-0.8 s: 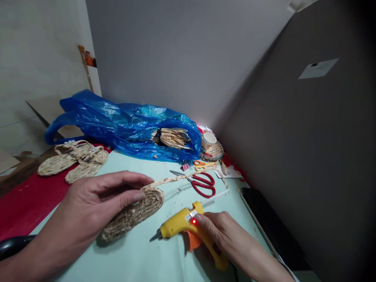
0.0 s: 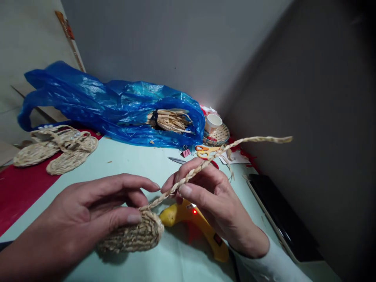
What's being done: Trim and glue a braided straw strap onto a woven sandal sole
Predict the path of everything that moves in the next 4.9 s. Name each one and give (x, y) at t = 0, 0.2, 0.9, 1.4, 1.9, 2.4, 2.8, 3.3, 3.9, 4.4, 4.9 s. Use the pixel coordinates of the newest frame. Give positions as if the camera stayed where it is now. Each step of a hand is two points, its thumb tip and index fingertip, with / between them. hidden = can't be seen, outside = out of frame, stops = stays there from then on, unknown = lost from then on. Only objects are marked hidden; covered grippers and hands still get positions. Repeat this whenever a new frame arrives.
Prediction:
woven straw sole with braided tail: (132, 233) (128, 236) (124, 228) (124, 219) (124, 216) (122, 215) (119, 219) (117, 229) (122, 235) (126, 235) (131, 222)
left hand: (141, 208)/(147, 190) (145, 207)/(150, 189) (139, 200)/(144, 197) (140, 194)/(144, 192) (138, 191)/(145, 188) (139, 188)/(145, 185) (139, 186)/(142, 182) (149, 188)/(144, 180) (149, 188)/(142, 180) (148, 188)/(140, 180) (147, 184)/(142, 174)
right hand: (177, 187)/(182, 185) (179, 194)/(184, 190) (187, 207)/(188, 212) (179, 216)/(176, 218) (168, 218)/(163, 221) (166, 215)/(154, 219) (165, 206)/(148, 210) (166, 201)/(148, 201) (158, 200)/(150, 201) (153, 198)/(149, 200) (157, 195)/(154, 186)

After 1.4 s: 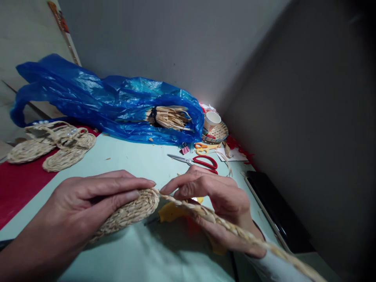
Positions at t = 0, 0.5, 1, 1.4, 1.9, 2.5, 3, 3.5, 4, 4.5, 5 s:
woven straw sole with braided tail: (125, 215) (125, 212) (123, 211) (119, 215) (118, 224) (123, 230) (127, 230) (132, 217) (137, 219) (144, 222) (148, 220)
left hand: (140, 190)/(144, 188) (139, 187)/(145, 184) (139, 184)/(144, 182) (139, 182)/(142, 179) (150, 184)/(144, 176) (150, 184)/(142, 176) (148, 183)/(140, 177) (148, 179)/(142, 170) (151, 186)/(148, 174) (154, 196)/(147, 184) (158, 187)/(152, 175)
right hand: (180, 210)/(177, 213) (169, 213)/(164, 216) (166, 210)/(155, 214) (165, 202)/(148, 205) (166, 196)/(149, 196) (158, 195)/(151, 196) (154, 194)/(149, 196) (157, 190)/(155, 182) (150, 200)/(154, 198) (161, 193)/(160, 204) (155, 187)/(156, 191)

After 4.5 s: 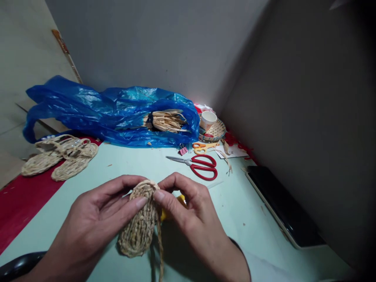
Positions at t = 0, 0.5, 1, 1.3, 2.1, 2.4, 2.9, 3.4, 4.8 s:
woven straw sole with braided tail: (139, 219) (142, 218) (154, 198) (159, 195) (164, 194) (163, 194) (164, 192) (173, 177) (164, 179)
left hand: (148, 195)/(143, 185) (151, 186)/(147, 176) (145, 162)/(144, 157) (163, 164)/(153, 165) (168, 173)/(164, 180) (166, 179)/(164, 181) (162, 160)/(169, 160) (145, 159)/(136, 165) (153, 180)/(166, 162)
right hand: (154, 192)/(155, 202) (146, 186)/(151, 191) (154, 199)/(172, 210) (161, 199)/(176, 207) (167, 193)/(179, 204) (165, 191)/(173, 202) (166, 189)/(179, 201) (173, 171)/(183, 184) (172, 179)/(158, 177)

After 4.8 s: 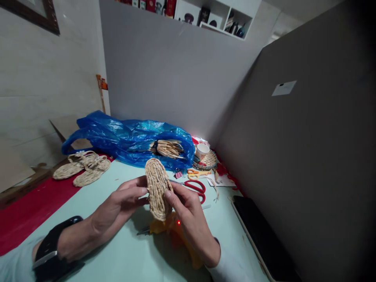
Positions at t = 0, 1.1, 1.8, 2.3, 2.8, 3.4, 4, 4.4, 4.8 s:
woven straw sole with braided tail: (159, 190) (150, 203) (152, 207) (150, 206) (149, 206) (150, 200) (161, 194) (155, 194) (154, 196)
left hand: (152, 188)/(162, 178) (159, 192)/(161, 191) (161, 196)/(163, 192) (159, 197)/(161, 194) (158, 197)/(159, 195) (160, 194)/(157, 187) (160, 172)/(159, 172) (158, 177)/(155, 181) (161, 179)/(155, 178)
right hand: (164, 190)/(155, 189) (163, 202)/(159, 198) (166, 200)/(161, 206) (160, 203)/(156, 207) (161, 207)/(153, 206) (162, 200)/(153, 195) (171, 194)/(163, 188) (168, 197)/(159, 191) (168, 200)/(156, 197)

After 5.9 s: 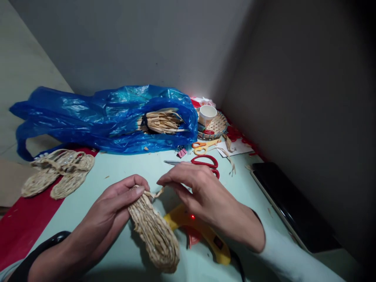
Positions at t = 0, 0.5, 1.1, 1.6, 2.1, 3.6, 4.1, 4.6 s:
yellow hot glue gun: (190, 221) (190, 221) (190, 221) (193, 219) (200, 179) hidden hidden (183, 185)
woven straw sole with braided tail: (153, 230) (149, 242) (148, 225) (143, 215) (139, 208) (139, 210) (142, 211) (142, 211)
left hand: (151, 186)/(147, 193) (154, 194)/(148, 200) (144, 186)/(143, 184) (138, 179)/(135, 177) (134, 175)/(130, 171) (134, 171)/(136, 176) stops
right hand: (175, 185)/(156, 188) (157, 175)/(149, 184) (200, 213)/(207, 214) (199, 229)/(208, 231) (205, 188)/(207, 180) unknown

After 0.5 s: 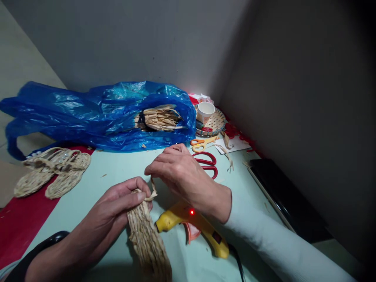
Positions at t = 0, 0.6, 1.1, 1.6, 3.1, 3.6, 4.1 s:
yellow hot glue gun: (190, 217) (190, 217) (192, 215) (200, 176) hidden hidden (182, 182)
woven straw sole with braided tail: (148, 239) (147, 222) (141, 213) (137, 206) (137, 208) (141, 208) (141, 209)
left hand: (152, 191)/(146, 197) (142, 184)/(141, 182) (136, 177)/(133, 175) (132, 172)/(127, 169) (131, 169)/(134, 174) stops
right hand: (156, 173)/(148, 182) (199, 209)/(206, 210) (197, 224)/(207, 227) (204, 184)/(206, 177) unknown

